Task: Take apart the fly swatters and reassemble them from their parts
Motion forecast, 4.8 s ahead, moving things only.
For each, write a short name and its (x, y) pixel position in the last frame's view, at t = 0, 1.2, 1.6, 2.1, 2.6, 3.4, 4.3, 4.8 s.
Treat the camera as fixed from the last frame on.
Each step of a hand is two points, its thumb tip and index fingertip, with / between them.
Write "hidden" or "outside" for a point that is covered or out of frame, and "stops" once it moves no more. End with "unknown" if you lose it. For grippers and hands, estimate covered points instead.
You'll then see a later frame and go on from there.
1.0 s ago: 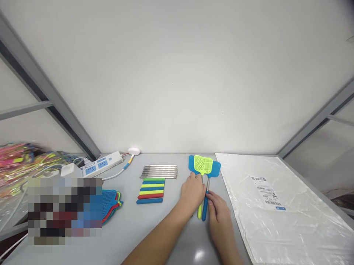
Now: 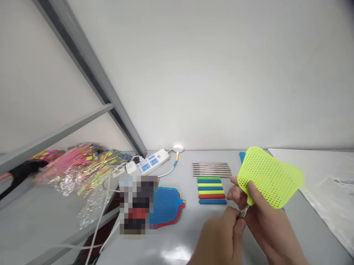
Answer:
neon yellow swatter head: (270, 177) (275, 225) (242, 264) (213, 251) outside outside (212, 235) (168, 210)
telescopic metal rod: (244, 211) hidden hidden hidden hidden (281, 252) outside (185, 198)
left hand: (244, 219)/(247, 230) outside outside/(270, 250) outside/(223, 259) unknown
right hand: (248, 182)/(234, 176) outside outside outside outside outside/(274, 259) outside/(240, 258) (179, 211)/(182, 212)

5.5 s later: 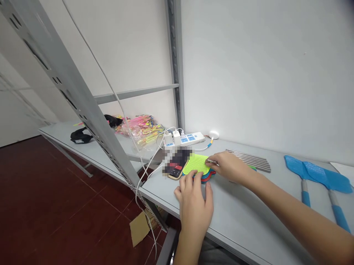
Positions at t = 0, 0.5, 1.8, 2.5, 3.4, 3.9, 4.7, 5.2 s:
neon yellow handle grip: hidden hidden outside (345, 228) (319, 226) outside (337, 224) (343, 240)
telescopic metal rod: (213, 163) (240, 152) hidden hidden hidden hidden hidden outside
left hand: (206, 184)/(205, 175) (207, 184)/(207, 174) outside (353, 230)/(315, 241) (324, 213)/(298, 229) outside/(322, 244) (348, 232)/(316, 243) outside/(329, 259)
right hand: (209, 163)/(215, 171) (228, 149)/(222, 157) outside outside outside outside outside outside

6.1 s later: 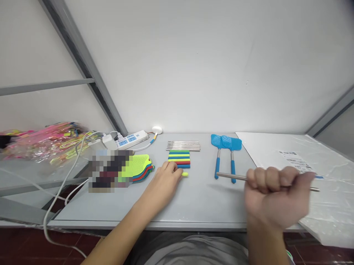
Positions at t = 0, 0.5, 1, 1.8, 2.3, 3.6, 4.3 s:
telescopic metal rod: (267, 182) (234, 184) (236, 187) (241, 187) (220, 180) (196, 182) (181, 133)
left hand: (181, 177)/(182, 178) (178, 174)/(180, 175) (177, 173)/(178, 173) (184, 178)/(186, 173) (184, 179)/(184, 180) (176, 170)/(178, 172) (196, 195)/(188, 190)
right hand: (316, 172)/(287, 188) (245, 175)/(224, 182) (239, 178)/(227, 189) (268, 179)/(243, 190) (220, 169)/(215, 177) (204, 190)/(201, 186) (186, 133)/(186, 134)

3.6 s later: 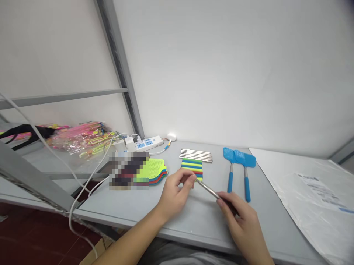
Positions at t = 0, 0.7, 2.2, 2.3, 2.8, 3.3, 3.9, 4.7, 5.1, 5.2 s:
telescopic metal rod: (212, 193) (195, 142) hidden (196, 150) stops
blue swatter head: (230, 155) (230, 155) (230, 155) (230, 155) (230, 155) (230, 155) (222, 148) (218, 155) (215, 153) (214, 153)
metal rod with blue grip: (231, 179) (231, 179) (231, 179) (231, 179) (231, 179) (231, 179) (235, 117) (233, 126) (225, 123) (223, 123)
left hand: (194, 178)/(196, 180) (211, 205)/(203, 200) (194, 188)/(196, 184) (194, 187)/(196, 184) (194, 187)/(197, 183) (204, 153)/(204, 153) (193, 146)/(188, 138) (181, 143)/(176, 141) (188, 144)/(182, 140) (189, 143)/(183, 140)
right hand: (220, 203)/(216, 198) (200, 142)/(200, 143) unknown

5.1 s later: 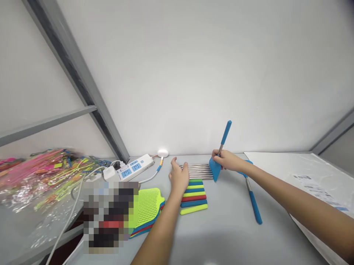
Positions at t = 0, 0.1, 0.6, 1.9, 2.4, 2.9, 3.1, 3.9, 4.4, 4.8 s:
blue swatter head: (215, 168) (214, 168) (212, 170) (231, 193) (234, 220) (242, 219) (242, 218) (243, 214) (222, 239) (205, 247)
metal rod with blue grip: (225, 138) (222, 137) (216, 137) (259, 152) (266, 181) (290, 193) (298, 200) (341, 263) (307, 246) (276, 240)
left hand: (185, 163)/(177, 158) (186, 162)/(178, 158) (184, 162)/(177, 158) (194, 212)/(192, 214) (187, 228)/(187, 225) (188, 229)/(190, 219) (192, 232)/(194, 219) (201, 233)/(203, 218) (203, 255)/(215, 239) (189, 248)/(190, 242)
right hand: (215, 159)/(215, 162) (214, 158)/(215, 162) (210, 159)/(212, 163) (233, 179)/(234, 185) (237, 207)/(240, 216) (246, 206)/(249, 217) (247, 205)/(250, 217) (266, 213)/(259, 221) (245, 222)/(240, 236) (239, 242)/(245, 247)

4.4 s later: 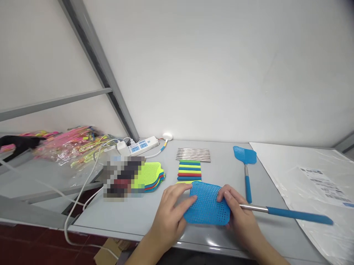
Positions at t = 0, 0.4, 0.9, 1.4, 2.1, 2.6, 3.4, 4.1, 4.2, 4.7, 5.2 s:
blue swatter head: (206, 204) (190, 207) (194, 210) (166, 218) (197, 228) (193, 251) (188, 226) (150, 208) (146, 203) (142, 177) (137, 180)
metal rod with blue grip: (277, 211) (249, 205) (268, 218) (242, 201) (300, 260) (299, 258) (266, 245) (196, 201) (189, 193) (174, 173) (180, 171)
left hand: (186, 210)/(196, 199) (175, 203)/(177, 200) (182, 189)/(182, 189) (153, 200)/(149, 194) (178, 221)/(175, 196) (178, 232)/(189, 225) (178, 210)/(187, 206) (136, 196)/(148, 195) (127, 196)/(136, 195) (148, 198)/(148, 183) (154, 192)/(153, 177)
right hand: (226, 191)/(221, 203) (216, 204)/(223, 210) (224, 213)/(232, 221) (264, 201)/(289, 174) (252, 248)/(240, 238) (255, 249)/(240, 244) (234, 233)/(223, 220) (174, 206)/(173, 201) (170, 197)/(169, 195) (163, 172)/(164, 174) (165, 174)/(163, 173)

